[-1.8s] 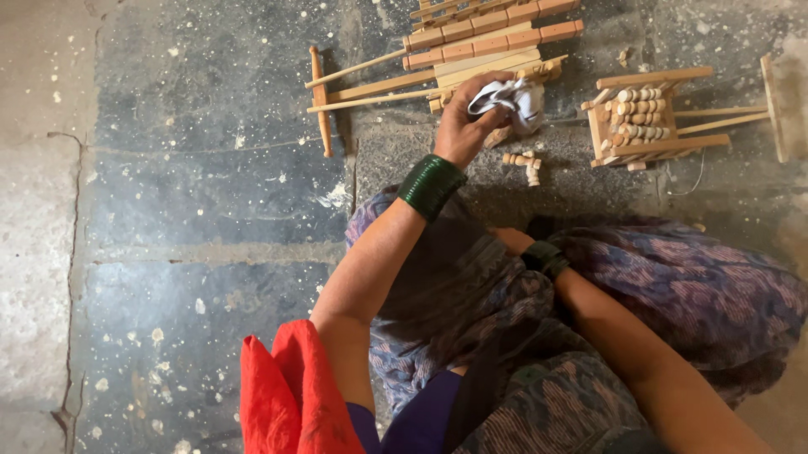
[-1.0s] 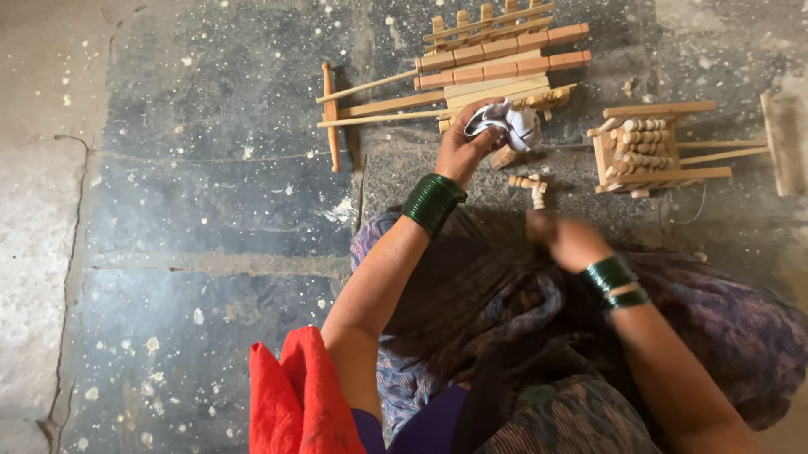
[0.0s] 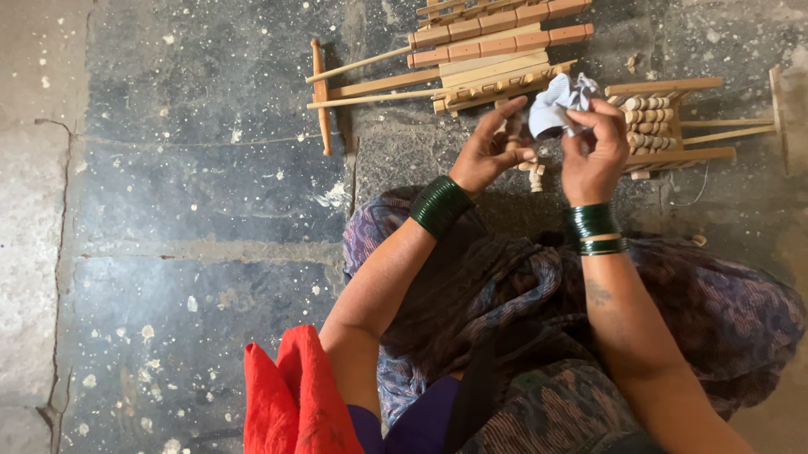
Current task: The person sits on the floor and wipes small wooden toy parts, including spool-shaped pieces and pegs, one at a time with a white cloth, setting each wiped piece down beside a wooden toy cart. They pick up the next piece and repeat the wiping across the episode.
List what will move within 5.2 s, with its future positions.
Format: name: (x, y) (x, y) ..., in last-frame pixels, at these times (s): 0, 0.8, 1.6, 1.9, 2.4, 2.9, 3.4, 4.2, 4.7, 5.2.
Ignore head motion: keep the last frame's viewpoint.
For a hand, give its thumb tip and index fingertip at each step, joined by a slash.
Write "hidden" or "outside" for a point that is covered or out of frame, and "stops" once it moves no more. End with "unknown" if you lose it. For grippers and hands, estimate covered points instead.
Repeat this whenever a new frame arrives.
white cloth: (561, 106) (535, 118) (545, 121) (539, 126) (558, 112) (534, 125) (535, 120) (536, 125) (534, 131) (547, 145)
turned wooden peg: (514, 131) (514, 145) (519, 143) (515, 146) (520, 135) (513, 122) (521, 149) stops
left hand: (531, 156)/(522, 97) (525, 169)/(517, 100) (527, 179)/(523, 107) (524, 172)/(521, 106) (524, 168)/(521, 103) (510, 136)/(514, 101) (528, 163)/(523, 112) (502, 124)/(523, 116) (539, 178)/(523, 106) (538, 205)/(533, 116)
right hand: (570, 128)/(576, 112) (531, 148)/(540, 117) (542, 131)/(545, 121) (540, 132)/(541, 126) (556, 118)/(556, 110) (543, 136)/(540, 124) (533, 139)/(542, 124) (545, 130)/(550, 116) (546, 143)/(553, 131) (526, 161)/(530, 136)

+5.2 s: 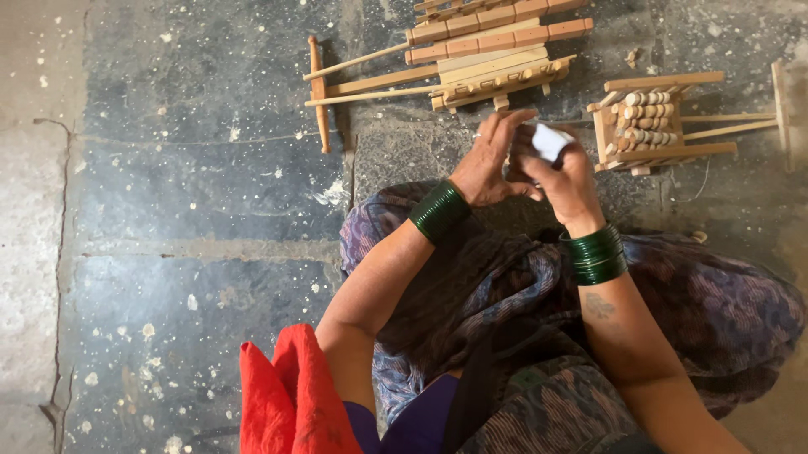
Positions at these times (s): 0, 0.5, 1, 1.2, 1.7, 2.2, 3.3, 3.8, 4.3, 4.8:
white cloth: (547, 141) (554, 141) (554, 107) (530, 128) (568, 116) (558, 126) (555, 150) (553, 147) (556, 147) (550, 187)
turned wooden peg: (518, 149) (523, 141) (525, 145) (518, 155) (522, 141) (522, 136) (539, 141) (533, 139) (535, 135) (526, 133)
left hand: (537, 202)/(532, 112) (533, 182)/(528, 105) (531, 185)/(529, 110) (531, 178)/(525, 105) (528, 184)/(532, 107) (530, 179)/(530, 101) (529, 172)/(544, 108) (529, 177)/(538, 104) (536, 176)/(532, 100) (528, 165)/(514, 94)
right hand: (525, 158)/(529, 133) (542, 152)/(543, 126) (543, 125)/(547, 120) (533, 147)/(526, 137) (565, 123)/(565, 111) (556, 136)/(556, 126) (530, 156)/(542, 147) (529, 156)/(538, 150) (542, 155)/(537, 154) (561, 162)/(548, 165)

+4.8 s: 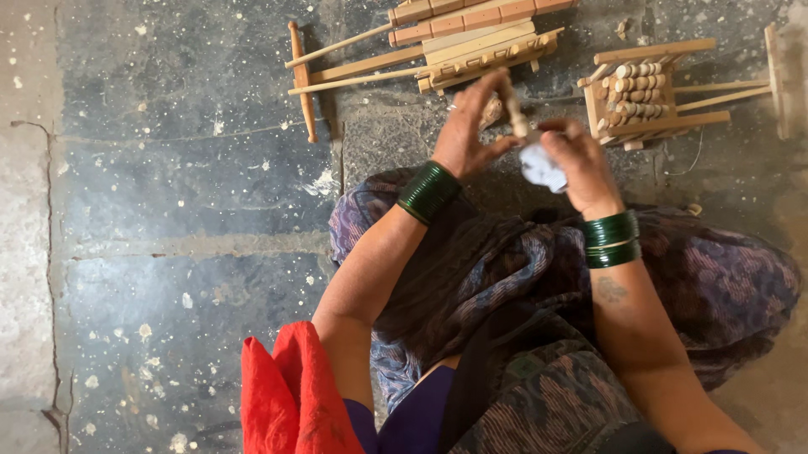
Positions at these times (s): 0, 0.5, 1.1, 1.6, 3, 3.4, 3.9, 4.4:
white cloth: (543, 166) (548, 163) (543, 182) (546, 177) (658, 118) (595, 139) (540, 160) (554, 129)
turned wooden peg: (515, 111) (553, 123) (545, 147) (544, 146) (544, 156) stops
turned wooden peg: hidden hidden hidden hidden hidden (590, 103) (521, 132) (508, 120)
left hand: (520, 145)/(503, 73) (512, 158)/(505, 85) (499, 156)/(495, 105) (502, 148)/(498, 98) (494, 136)/(493, 96) (521, 155)/(512, 98) (517, 166)/(523, 101) (511, 142)/(507, 85)
right hand: (552, 140)/(540, 144) (545, 138)/(549, 147) (532, 155)/(551, 143) (543, 153)/(555, 143) (635, 105)/(676, 93) (588, 120)/(610, 97) (526, 159)/(543, 127) (551, 129)/(553, 113)

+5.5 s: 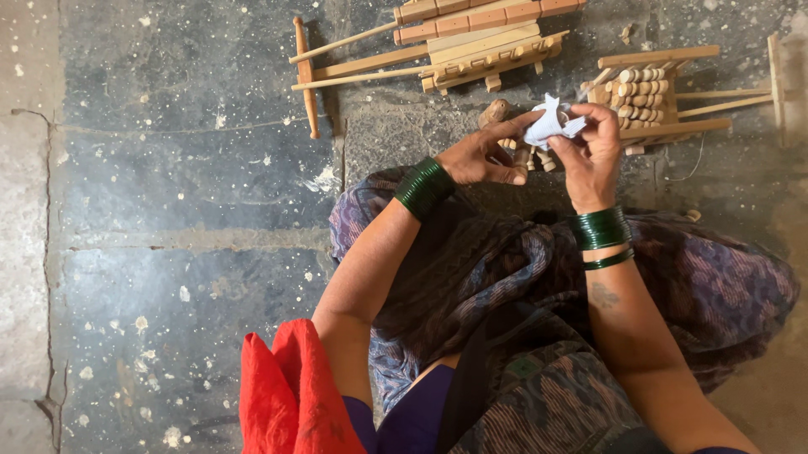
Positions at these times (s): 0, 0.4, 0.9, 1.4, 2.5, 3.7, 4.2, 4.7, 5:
white cloth: (552, 124) (546, 132) (560, 131) (563, 128) (545, 141) (546, 148) (550, 137) (549, 131) (557, 127)
turned wooden peg: (523, 151) (520, 153) (523, 140) (530, 153) (515, 123) (518, 133) (518, 118) (519, 121) (525, 131)
left hand: (523, 183)/(540, 109) (519, 178)/(537, 122) (517, 170)/(528, 111) (518, 177)/(537, 122) (511, 155)/(517, 90) (516, 173)/(522, 104) (519, 162)/(514, 91) (521, 163)/(519, 94) (522, 169)/(523, 99)
right hand: (549, 135)/(571, 109) (553, 137)/(546, 111) (545, 133)/(556, 122) (548, 129)/(557, 115) (542, 144)/(542, 132) (541, 151)/(544, 133) (538, 146)/(539, 124) (539, 136)/(540, 116) (544, 131)/(546, 114)

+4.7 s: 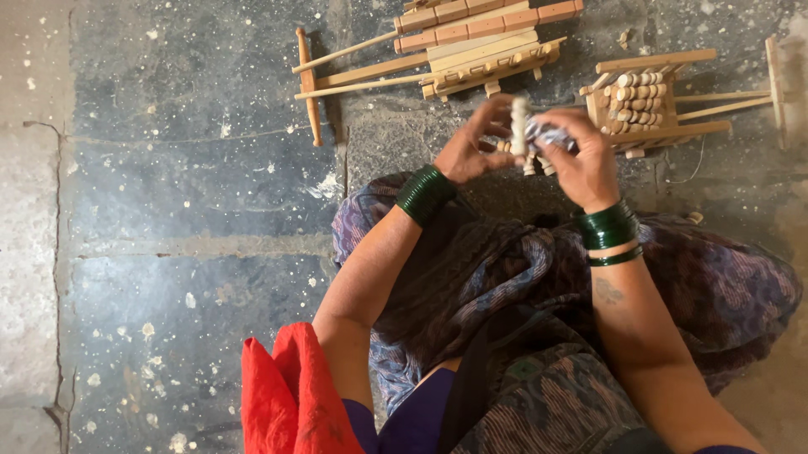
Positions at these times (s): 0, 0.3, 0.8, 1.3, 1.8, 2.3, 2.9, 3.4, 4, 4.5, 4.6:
white cloth: (549, 135) (557, 131) (549, 145) (546, 153) (555, 133) (557, 137) (548, 148) (557, 144) (544, 151) (533, 150) (528, 153)
turned wooden peg: (519, 126) (526, 136) (523, 128) (519, 137) (525, 155) (524, 154) (524, 134) (512, 127) (519, 141) (498, 116) (498, 117)
left hand: (522, 167)/(518, 99) (522, 173)/(523, 104) (522, 169)/(519, 97) (525, 179)/(523, 97) (523, 192)/(530, 115) (525, 193)/(531, 116) (531, 185)/(526, 98) (512, 139)/(517, 119) (514, 151)/(520, 125) (502, 125)/(509, 117) (502, 126)/(509, 120)
right hand: (539, 141)/(540, 121) (544, 135)/(546, 119) (540, 153)/(541, 131) (526, 161)/(535, 141) (534, 134)/(537, 124) (539, 135)/(543, 126) (521, 155)/(536, 138) (543, 142)/(546, 131) (534, 147)/(536, 138) (508, 160)/(521, 132) (501, 162)/(520, 134)

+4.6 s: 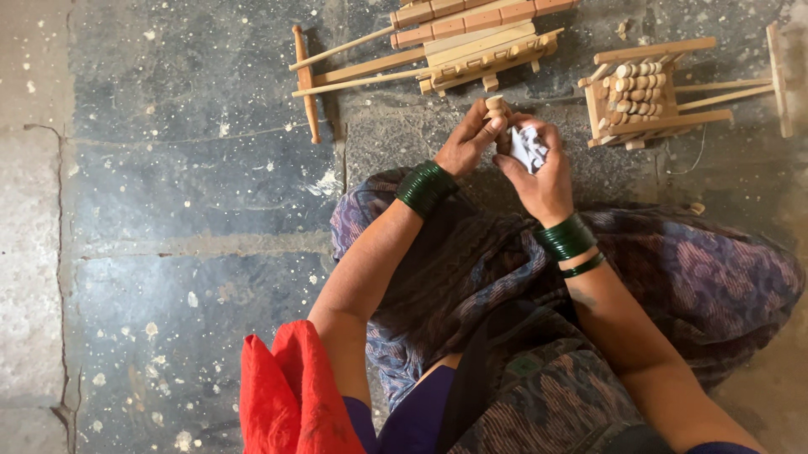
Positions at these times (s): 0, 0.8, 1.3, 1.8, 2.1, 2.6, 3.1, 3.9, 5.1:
white cloth: (528, 146) (572, 134) (554, 148) (529, 163) (526, 165) (498, 185) (524, 160) (635, 101) (549, 168)
turned wooden peg: (496, 111) (542, 116) (534, 142) (505, 158) (504, 165) (481, 183) (499, 153) (488, 177) hidden
left hand: (501, 120)/(509, 114) (499, 114)/(499, 102) (495, 118)/(495, 102) (496, 123)/(497, 103) (494, 124)/(493, 103) (489, 129)/(488, 107) (487, 134)/(487, 110) (485, 137)/(485, 115) (517, 169)/(525, 104)
right hand: (500, 156)/(519, 127) (538, 136)/(547, 130) (535, 149)/(557, 134) (510, 163)/(527, 147) (509, 166)/(527, 148) (481, 187)/(486, 174) (512, 160)/(514, 161) (612, 78)/(667, 61) (528, 170)/(549, 98)

